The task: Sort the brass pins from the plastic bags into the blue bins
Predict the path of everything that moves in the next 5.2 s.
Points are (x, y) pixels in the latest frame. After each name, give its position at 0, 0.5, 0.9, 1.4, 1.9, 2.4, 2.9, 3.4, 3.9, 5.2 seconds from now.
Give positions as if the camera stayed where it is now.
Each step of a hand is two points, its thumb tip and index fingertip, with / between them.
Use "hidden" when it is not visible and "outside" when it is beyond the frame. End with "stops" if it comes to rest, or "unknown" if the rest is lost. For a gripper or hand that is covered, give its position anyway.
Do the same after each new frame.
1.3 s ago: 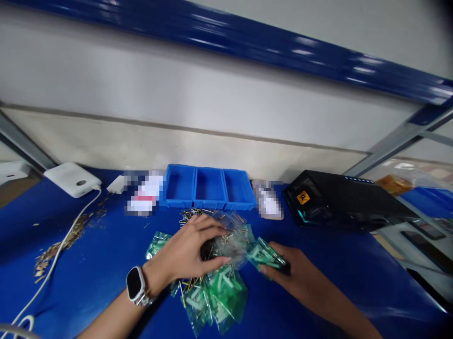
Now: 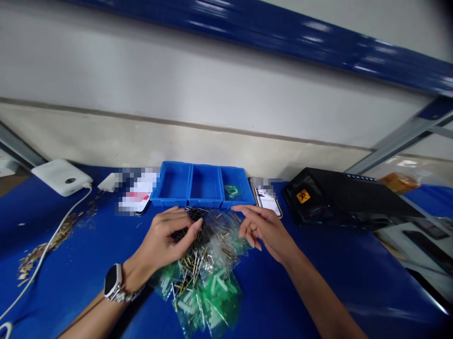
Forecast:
clear bag of brass pins: hidden (226, 227) (221, 227) (222, 229) (220, 224) (225, 275) (206, 192) (206, 192) (206, 192) hidden
clear bag of brass pins: hidden hidden hidden hidden hidden hidden hidden (216, 223) (214, 220) (204, 188)
left hand: (201, 223)/(196, 240) (205, 226)/(201, 236) (211, 224)/(212, 212) (211, 229)/(213, 222) (209, 221)/(214, 217) (198, 220)/(208, 215) (196, 219)/(206, 214) (214, 227)/(218, 212) (210, 225)/(214, 230) (206, 236)/(205, 241)
right hand: (241, 208)/(232, 209) (240, 226)/(231, 217) (228, 221)/(226, 224) (235, 219)/(229, 220) (228, 226)/(224, 210) (223, 261)/(228, 267) (227, 235)/(217, 223) (224, 225)/(220, 226) (225, 231)/(216, 221) (270, 224)/(277, 216)

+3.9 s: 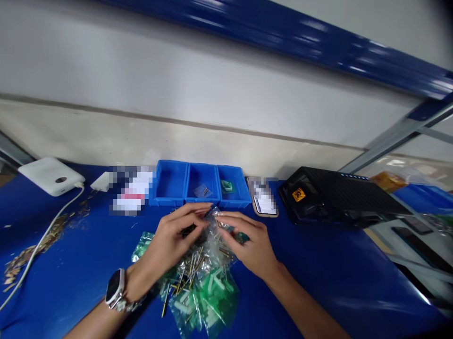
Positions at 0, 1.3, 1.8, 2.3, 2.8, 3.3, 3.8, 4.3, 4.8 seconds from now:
clear bag of brass pins: (211, 219) (201, 187) (201, 187) (201, 187) (201, 187) (201, 187) (201, 187) hidden hidden
clear bag of brass pins: hidden hidden hidden hidden hidden (210, 248) (223, 247) (211, 224) (212, 196)
left hand: (206, 225)/(211, 229) (203, 235)/(202, 241) (205, 239)/(204, 243) (206, 241)/(205, 244) (207, 242)/(205, 245) (215, 263)/(215, 238) (216, 247)/(220, 248) (201, 221)/(208, 217) (189, 220)/(191, 229)
right hand: (222, 230)/(213, 220) (267, 223)/(273, 215) (267, 220)/(272, 210) (274, 223)/(282, 222) (272, 227)/(278, 225) (276, 227)/(283, 226) (254, 244)/(254, 242) (216, 222)/(212, 211) (222, 213)/(210, 214)

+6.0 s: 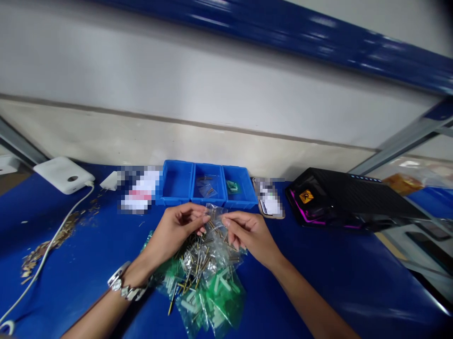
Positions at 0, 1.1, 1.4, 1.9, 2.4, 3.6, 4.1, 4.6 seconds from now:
clear bag of brass pins: (214, 221) (208, 186) (208, 186) (208, 186) (208, 186) hidden hidden hidden
clear bag of brass pins: hidden hidden (217, 236) (215, 224) (233, 295) (207, 184) (207, 184) hidden
clear bag of brass pins: hidden hidden hidden hidden hidden (215, 224) (218, 246) (207, 184)
left hand: (210, 219)/(210, 213) (199, 220)/(200, 228) (209, 251)/(213, 229) (210, 215)/(213, 217) (195, 226)/(210, 226) (209, 217)/(211, 219) (200, 201)/(196, 218) (199, 212)/(193, 228)
right hand: (223, 219)/(218, 220) (232, 219)/(222, 221) (229, 234)/(221, 227) (222, 225)/(219, 222) (229, 282)/(232, 287) (227, 222)/(221, 209) (220, 245)/(225, 252) (215, 242)/(211, 230)

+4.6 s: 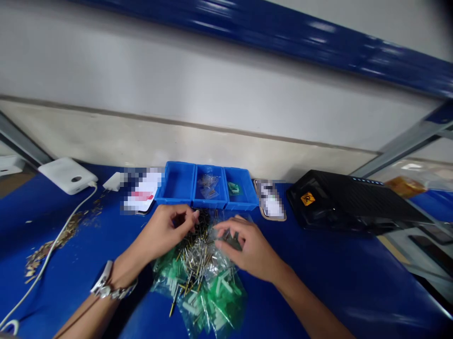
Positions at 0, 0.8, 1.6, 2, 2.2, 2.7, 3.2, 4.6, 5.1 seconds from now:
clear bag of brass pins: hidden (212, 250) (217, 231) (216, 258) (220, 232) (209, 187) (209, 187) hidden hidden
left hand: (201, 214)/(195, 230) (201, 248)/(205, 233) (208, 227)/(214, 227) (211, 227)/(202, 248) (204, 217)/(199, 236) (205, 220)/(199, 234) (207, 225)/(201, 236) (212, 235)/(226, 215) (207, 227)/(215, 223)
right hand: (217, 243)/(213, 231) (207, 256)/(209, 245) (225, 219)/(223, 231) (225, 243)/(227, 249) (233, 227)/(231, 231) (246, 239)/(242, 224) (245, 227)/(241, 230) (227, 221)/(223, 219) (231, 218)/(223, 219)

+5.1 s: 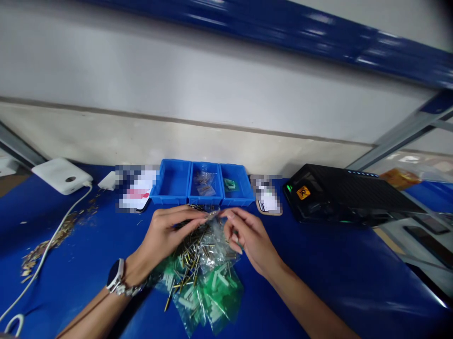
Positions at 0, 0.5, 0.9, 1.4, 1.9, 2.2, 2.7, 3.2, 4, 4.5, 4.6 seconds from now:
clear bag of brass pins: (214, 222) (215, 220) (204, 182) (204, 182) hidden hidden hidden hidden hidden hidden hidden
clear bag of brass pins: hidden hidden hidden (218, 227) (212, 222) (210, 239) (203, 182) hidden hidden hidden hidden
left hand: (202, 223)/(209, 218) (189, 203)/(192, 216) (197, 209)/(194, 222) (211, 225)/(214, 212) (209, 214)/(209, 224) (195, 198)/(198, 214) (195, 204)/(195, 213) (200, 204)/(211, 199) (203, 215)/(214, 209) (212, 211)/(211, 209) (212, 211)/(211, 204)
right hand: (226, 213)/(218, 215) (227, 224)/(221, 225) (230, 228)/(222, 216) (226, 215)/(220, 217) (224, 227)/(216, 222) (216, 243)/(221, 252) (225, 219)/(221, 212) (232, 215)/(225, 213) (228, 216)/(221, 215) (224, 226)/(217, 204) (224, 225)/(215, 218)

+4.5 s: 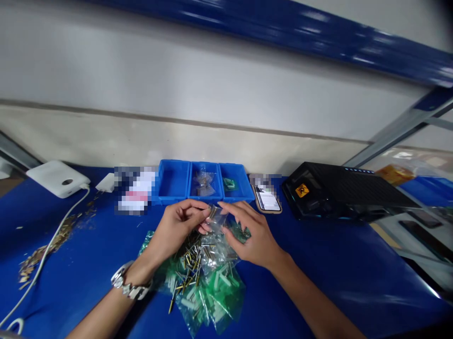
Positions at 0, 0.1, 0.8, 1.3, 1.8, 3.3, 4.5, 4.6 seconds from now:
clear bag of brass pins: (215, 219) (215, 222) (211, 179) (205, 181) hidden hidden hidden hidden
clear bag of brass pins: hidden hidden hidden (220, 226) (226, 227) (205, 182) hidden hidden
clear bag of brass pins: hidden hidden hidden hidden hidden (220, 217) (204, 181) (204, 181)
left hand: (213, 211)/(211, 209) (212, 210)/(211, 203) (195, 190)/(209, 177) (205, 219)/(219, 210) (216, 230)/(229, 220) (210, 220)/(217, 217) (218, 232)/(227, 218) (216, 223)/(224, 218)
right hand: (225, 226)/(218, 204) (224, 225)/(216, 217) (231, 219)/(225, 215) (232, 228)/(225, 217) (229, 213)/(238, 239) (230, 207)/(225, 220) (228, 213)/(231, 224) (230, 211)/(229, 225)

